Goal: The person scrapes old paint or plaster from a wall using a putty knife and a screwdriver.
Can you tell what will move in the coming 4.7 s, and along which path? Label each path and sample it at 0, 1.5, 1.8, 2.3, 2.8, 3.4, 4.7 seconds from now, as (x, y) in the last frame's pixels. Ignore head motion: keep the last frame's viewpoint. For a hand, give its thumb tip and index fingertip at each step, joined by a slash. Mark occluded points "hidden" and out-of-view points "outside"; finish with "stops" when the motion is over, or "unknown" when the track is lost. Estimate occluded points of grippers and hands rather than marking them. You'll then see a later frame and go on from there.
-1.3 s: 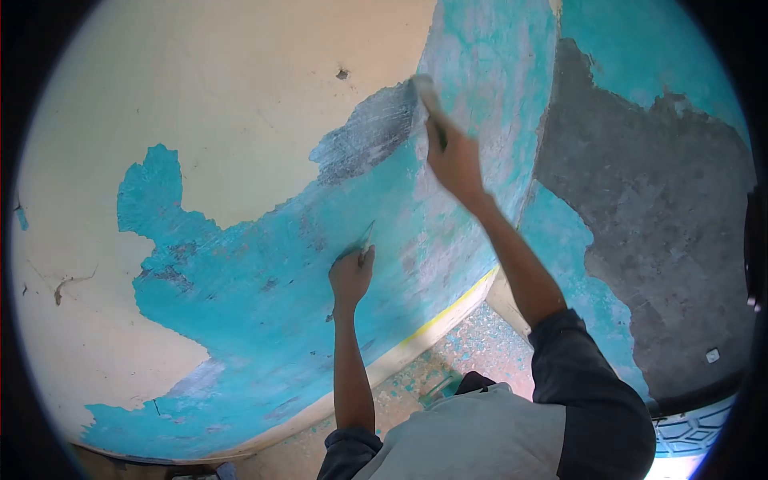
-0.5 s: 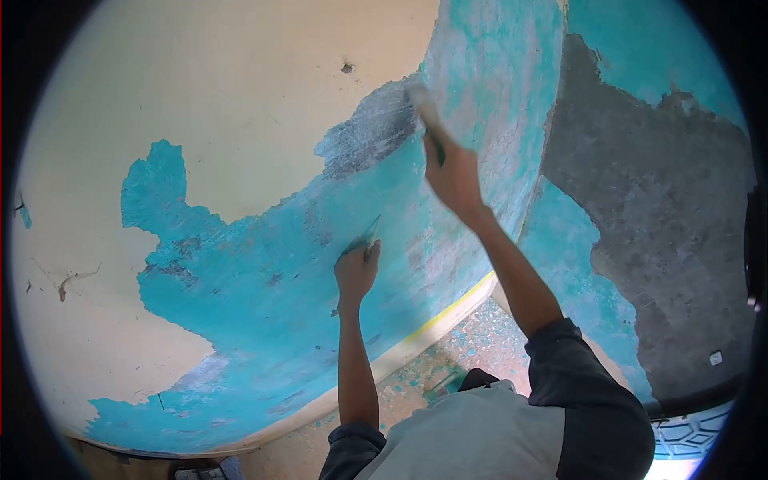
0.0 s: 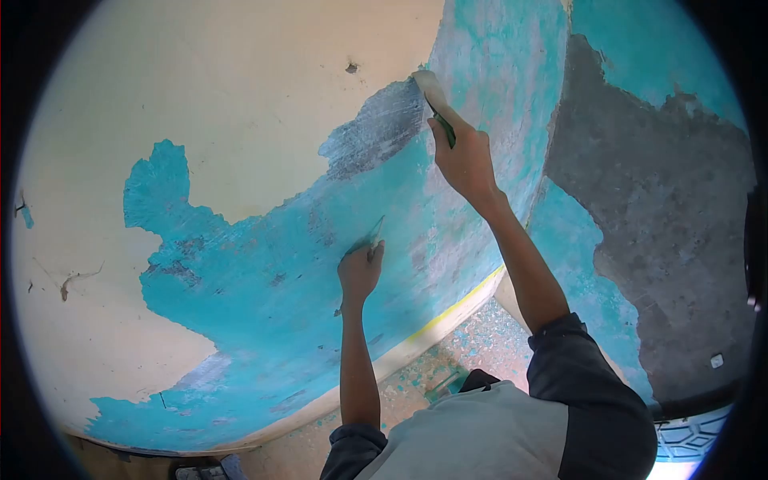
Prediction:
green-handled putty knife: (439, 109) (446, 100) (440, 129) (439, 114) (452, 81) (461, 69) (444, 105)
right hand: (435, 125)/(434, 101) (438, 113)/(440, 88) (434, 135)/(434, 107) (435, 126)/(434, 96) (445, 98)/(443, 76) (458, 82)/(457, 58) (440, 121)/(438, 90)

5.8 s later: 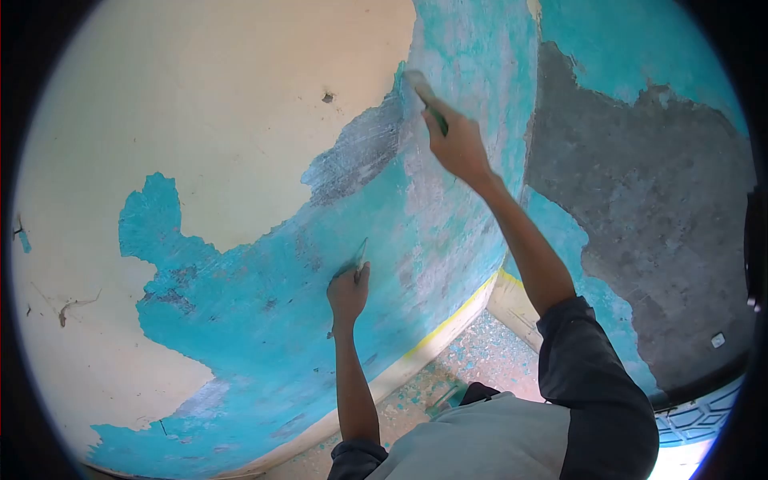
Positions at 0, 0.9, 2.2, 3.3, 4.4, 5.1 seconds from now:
green-handled putty knife: (431, 103) (430, 86) (420, 107) (422, 86) (381, 268) (396, 314)
screwdriver: (359, 263) (360, 261) (359, 262) (359, 263) (348, 296) (357, 301)
left hand: (368, 266)/(359, 285) (367, 266)/(358, 285) (367, 265)/(358, 285) (367, 265)/(361, 286) (363, 297)/(345, 292) (386, 312)/(402, 305)
right hand: (428, 118)/(423, 91) (430, 103)/(422, 78) (419, 119)/(413, 86) (423, 99)/(417, 79) (393, 283)/(380, 256) (407, 318)/(395, 310)

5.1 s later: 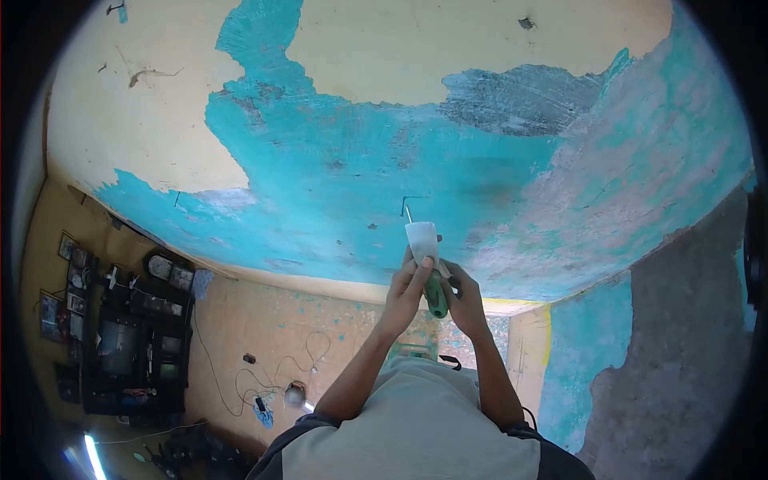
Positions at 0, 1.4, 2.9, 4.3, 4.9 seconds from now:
green-handled putty knife: (430, 269) (394, 249) (468, 137) (467, 143) (466, 165)
screwdriver: (413, 226) (557, 178) stops
left hand: (423, 260)/(442, 266) (410, 258)/(397, 239) (470, 148)/(469, 132) (458, 150)/(479, 182) (456, 170)/(475, 201)
right hand: (438, 278)/(435, 262) (538, 193)/(544, 183) stops

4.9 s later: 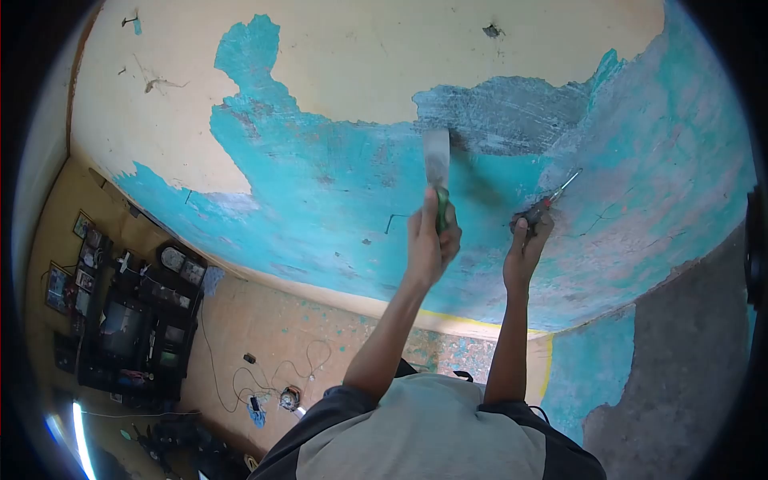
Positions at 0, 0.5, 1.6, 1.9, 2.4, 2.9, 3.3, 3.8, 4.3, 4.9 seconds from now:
green-handled putty knife: (438, 185) (426, 153) (429, 167) (427, 180) (428, 173) (428, 184) (424, 187) (425, 162) (423, 174) (420, 155)
screwdriver: (550, 200) (549, 202) (549, 202) (548, 201) (532, 207) (525, 207) stops
left hand: (427, 190)/(446, 222) (413, 158)/(434, 193) (416, 170)/(437, 206) (416, 182)/(435, 217) (417, 175)/(434, 211) (415, 184)/(431, 221) (412, 185)/(430, 218) (412, 162)/(431, 199) (410, 176)/(429, 212) (409, 158)/(425, 198)
right hand: (524, 220)/(532, 209) (524, 219)/(530, 207) (523, 219)/(530, 206) (523, 219)/(531, 206) (519, 225)/(524, 208) (513, 222)/(510, 215) (512, 222)/(511, 212) stops

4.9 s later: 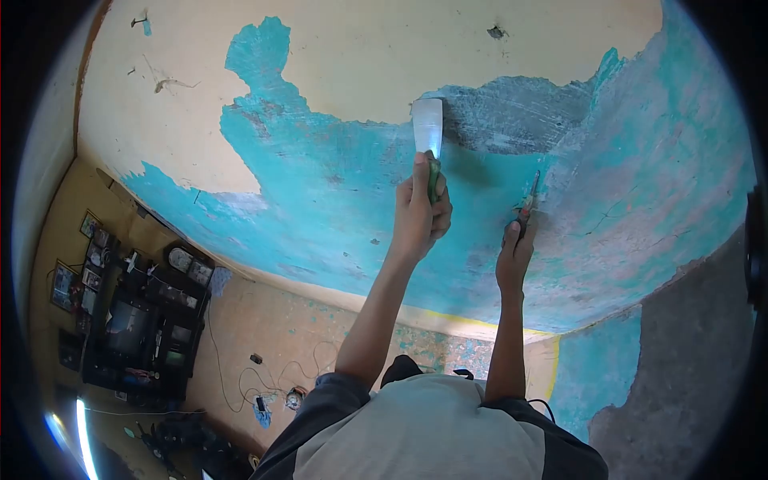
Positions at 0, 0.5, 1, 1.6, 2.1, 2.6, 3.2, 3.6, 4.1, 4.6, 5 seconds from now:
green-handled putty knife: (428, 154) (427, 174) (425, 154) (429, 171) (422, 124) (427, 141) (430, 147) (431, 154) (435, 146) (423, 161) (423, 172)
left hand: (417, 157)/(434, 196) (415, 175)/(432, 211) (413, 154)/(428, 195) (418, 168)/(433, 206) (407, 122)/(426, 167) (413, 143)/(430, 186) (420, 147)/(433, 187) (421, 157)/(436, 195) (426, 144)/(439, 186) (414, 164)/(434, 195) (415, 184)/(441, 198)

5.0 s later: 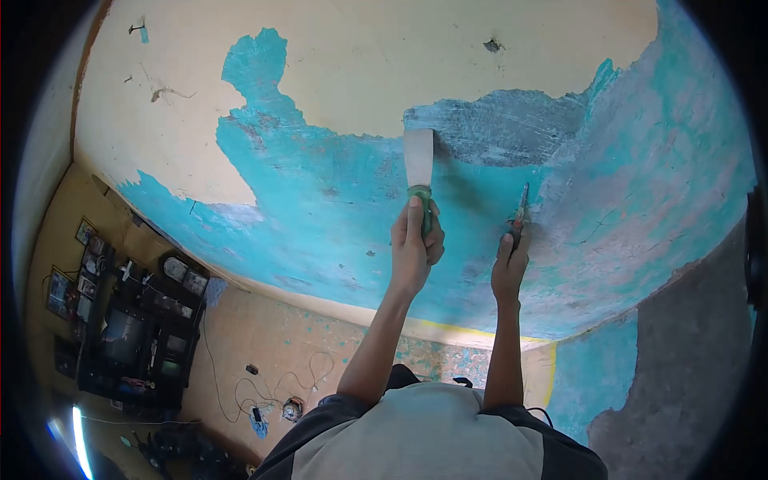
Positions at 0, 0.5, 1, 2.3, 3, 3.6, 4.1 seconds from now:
green-handled putty knife: (419, 186) (424, 178) (412, 131) (420, 191) (420, 198) (413, 169) (413, 191)
left hand: (412, 198)/(437, 211) (412, 181)/(433, 210) (399, 137)/(418, 174) (409, 194)/(427, 226) (410, 199)/(423, 234) (401, 172)/(416, 212) (403, 196)/(419, 230)

